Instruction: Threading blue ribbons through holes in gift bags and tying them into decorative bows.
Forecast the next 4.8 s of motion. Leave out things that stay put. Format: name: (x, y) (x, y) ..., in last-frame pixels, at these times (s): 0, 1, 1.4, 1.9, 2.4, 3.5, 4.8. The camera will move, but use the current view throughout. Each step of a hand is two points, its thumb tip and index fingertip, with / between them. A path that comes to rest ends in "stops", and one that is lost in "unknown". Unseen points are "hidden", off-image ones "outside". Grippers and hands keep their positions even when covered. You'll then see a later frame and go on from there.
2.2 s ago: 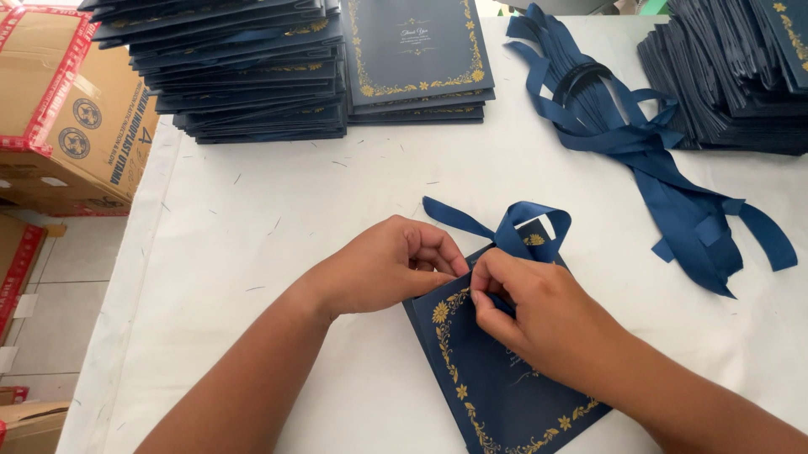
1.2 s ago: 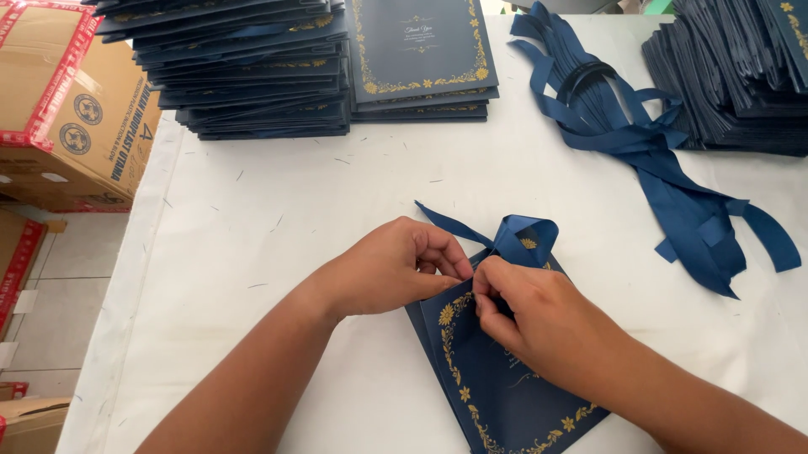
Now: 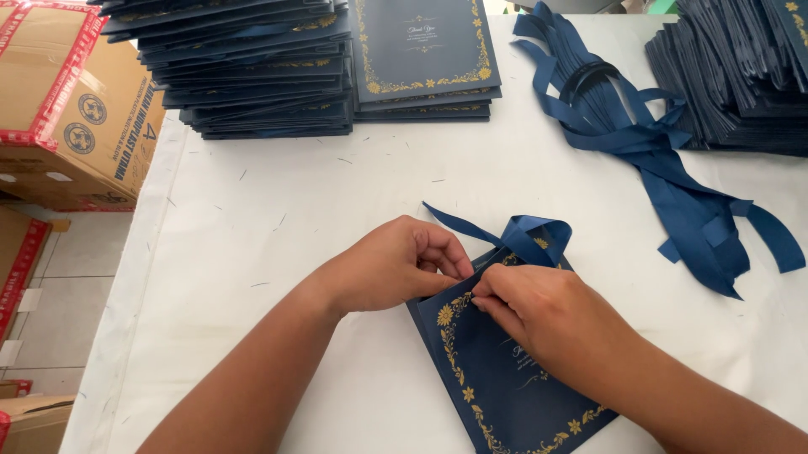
navy gift bag with gold floral border: (518, 357) (523, 374) (533, 375) (534, 377) (543, 372) stops
blue satin ribbon: (521, 237) (526, 239) (534, 241) (537, 241) (511, 256) stops
left hand: (463, 282)/(469, 284) (462, 281)/(470, 254) (454, 278)/(465, 277) (460, 271)/(461, 282) (474, 257)/(474, 237) (484, 239)/(488, 230) (471, 250)/(482, 244)
right hand: (479, 303)/(485, 304) (473, 315)/(464, 267) (483, 316)/(474, 294) (473, 308)/(478, 315) (478, 264)/(477, 249) (489, 257)/(493, 231) (491, 245)/(488, 242)

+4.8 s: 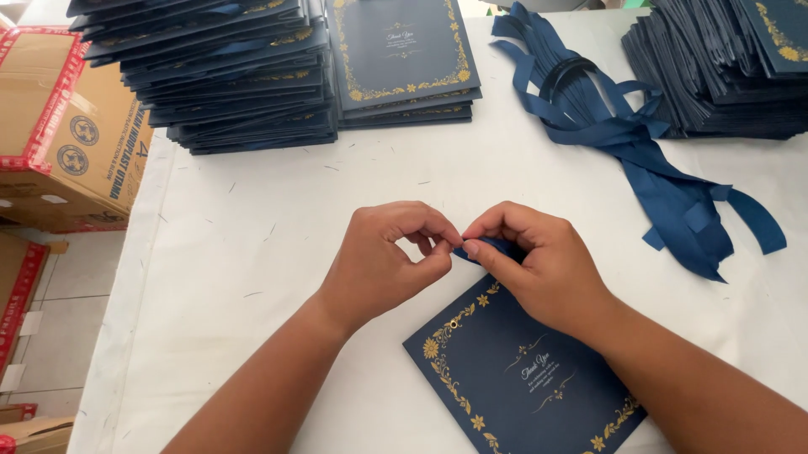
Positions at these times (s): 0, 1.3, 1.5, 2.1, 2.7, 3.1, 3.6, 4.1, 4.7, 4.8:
navy gift bag with gold floral border: (526, 363) (527, 365) (514, 349) (508, 338) (512, 329) (507, 329) (511, 335) (522, 346) (518, 343) (520, 351)
blue satin ribbon: (492, 247) (498, 271) (511, 239) (507, 220) (520, 214) (515, 213) (497, 211) (445, 276) (478, 266) (480, 273)
left hand: (452, 249)/(461, 243) (449, 321)/(432, 317) (449, 300)/(434, 296) (434, 272)/(454, 287) (455, 272)/(459, 271) (454, 270)/(458, 274) (446, 278)/(444, 277) (391, 214)/(389, 206) (419, 255)/(380, 283) (410, 260)/(388, 278)
right hand: (472, 243)/(468, 240) (477, 280)/(477, 279) (474, 303)/(471, 307) (475, 287)/(478, 289) (468, 283)/(491, 299) (469, 279)/(483, 290) (464, 294)/(462, 270) (457, 328)/(469, 282) (492, 212)/(499, 221) (476, 240)/(499, 239)

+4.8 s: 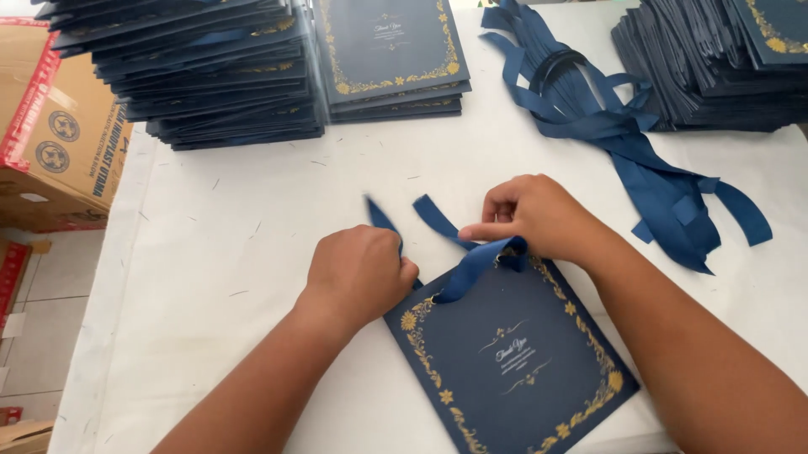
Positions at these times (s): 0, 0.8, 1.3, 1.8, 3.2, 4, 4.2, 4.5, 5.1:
navy gift bag with gold floral border: (509, 347) (475, 335) stops
blue satin ribbon: (470, 269) (450, 279) (443, 266) (443, 270) (456, 252) (456, 250) stops
left hand: (398, 256)/(377, 275) (403, 214)/(371, 235) (389, 237)/(381, 237) (402, 212)/(383, 218) (411, 180)/(406, 156) (408, 133)/(410, 139) (415, 151)/(420, 145) (420, 147)/(434, 155) (446, 149)/(439, 154)
right hand: (466, 235)/(489, 234) (481, 189)/(494, 216) (469, 219)/(475, 227) (478, 182)/(477, 188) (449, 140)/(449, 140) (438, 150)/(436, 152) (433, 150)/(433, 161) (437, 151)/(440, 157) (434, 149)/(438, 150)

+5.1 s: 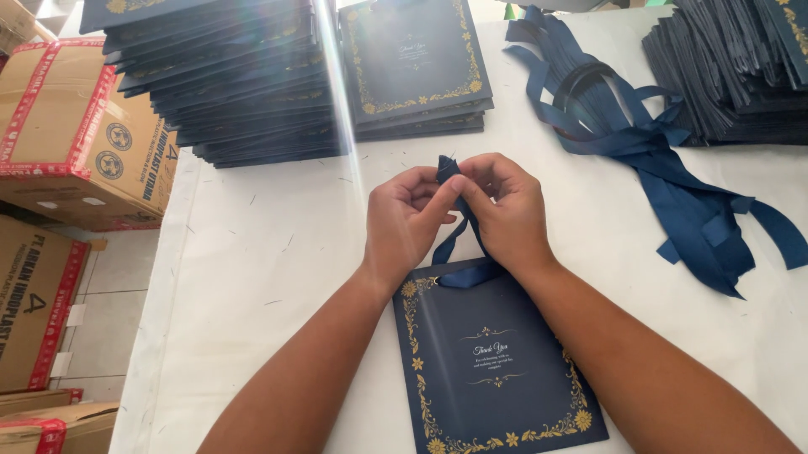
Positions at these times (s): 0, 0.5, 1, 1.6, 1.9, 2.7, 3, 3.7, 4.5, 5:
blue satin ribbon: (472, 267) (470, 266) (470, 265) (472, 265) (471, 265) (473, 264) (472, 264) (456, 254) (441, 231) (438, 207)
left hand: (466, 178)/(460, 180) (442, 171)/(437, 162) (437, 167)/(434, 165) (397, 164)/(411, 165) (366, 140)/(378, 118) (449, 189)/(453, 164) (456, 207)/(456, 184) (412, 151)/(413, 160) (431, 238)/(449, 171) (417, 204)/(411, 134)
right hand: (456, 173)/(460, 173) (454, 177)/(456, 175) (447, 176)/(443, 181) (460, 171)/(454, 178) (457, 172)/(451, 181) (457, 179)/(454, 185) (445, 199)/(445, 203) (447, 196)/(444, 196) (440, 214)/(448, 240) (433, 202)/(441, 216)

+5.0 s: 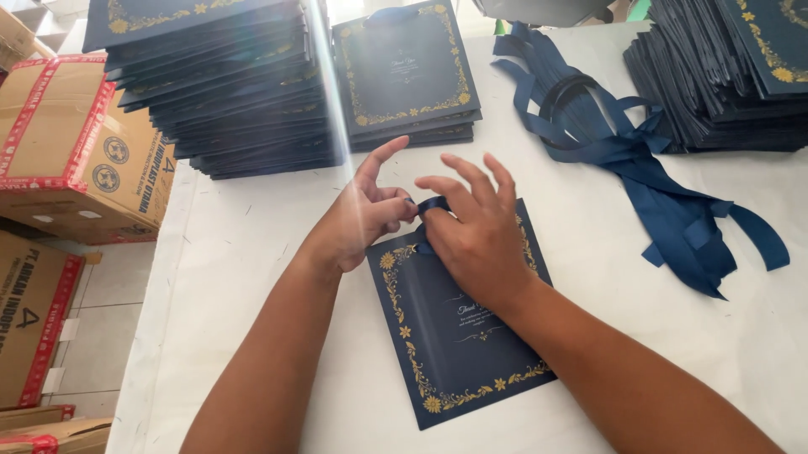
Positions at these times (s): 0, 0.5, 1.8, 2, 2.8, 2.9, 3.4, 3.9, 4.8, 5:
blue satin ribbon: (431, 214) (437, 222) (440, 222) (438, 224) (441, 227) (441, 227) (444, 228) (437, 236) stops
left hand: (410, 212)/(404, 144) (424, 211)/(422, 135) (434, 200)/(430, 146) (436, 203)/(427, 143) (443, 205)/(442, 190) (444, 205)/(441, 193) (444, 226)/(447, 202) (438, 219)/(441, 208) (425, 185)/(429, 187) (425, 184)/(429, 187)
right hand: (425, 209)/(433, 223) (439, 205)/(442, 213) (442, 189)/(453, 201) (442, 193)/(436, 182) (449, 193)/(446, 187) (451, 194)/(449, 186) (453, 202)/(454, 197) (445, 219)/(448, 212) (442, 198)/(436, 195) (447, 192)/(438, 202)

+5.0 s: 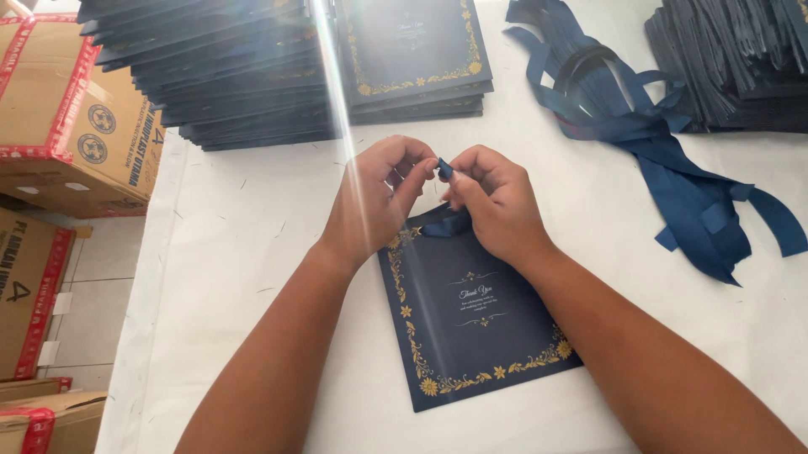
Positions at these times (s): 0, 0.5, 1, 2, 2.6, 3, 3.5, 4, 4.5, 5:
navy gift bag with gold floral border: (476, 298) (476, 298) (476, 298) (476, 298) (476, 298) (476, 298) (476, 298) (476, 298) (476, 298) (527, 329)
blue satin ribbon: (444, 218) (446, 217) (457, 217) (452, 218) (455, 215) (453, 218) (454, 218) (452, 218) (452, 218) (574, 208)
left hand: (432, 162)/(436, 164) (446, 183)/(449, 142) (458, 182)/(468, 174) (450, 183)/(458, 178) (451, 188)/(457, 177) (457, 176)/(459, 165) (451, 172)/(455, 169) (452, 181)/(453, 176) (456, 184)/(459, 178) (450, 280)/(458, 257)
right hand: (455, 171)/(444, 181) (452, 160)/(453, 158) (456, 162)/(457, 160) (465, 187)/(472, 183) (470, 175)/(469, 165) (475, 162)/(472, 157) (478, 153)/(478, 163) (457, 187)/(458, 177) (470, 184)/(469, 178) (676, 94)/(714, 86)

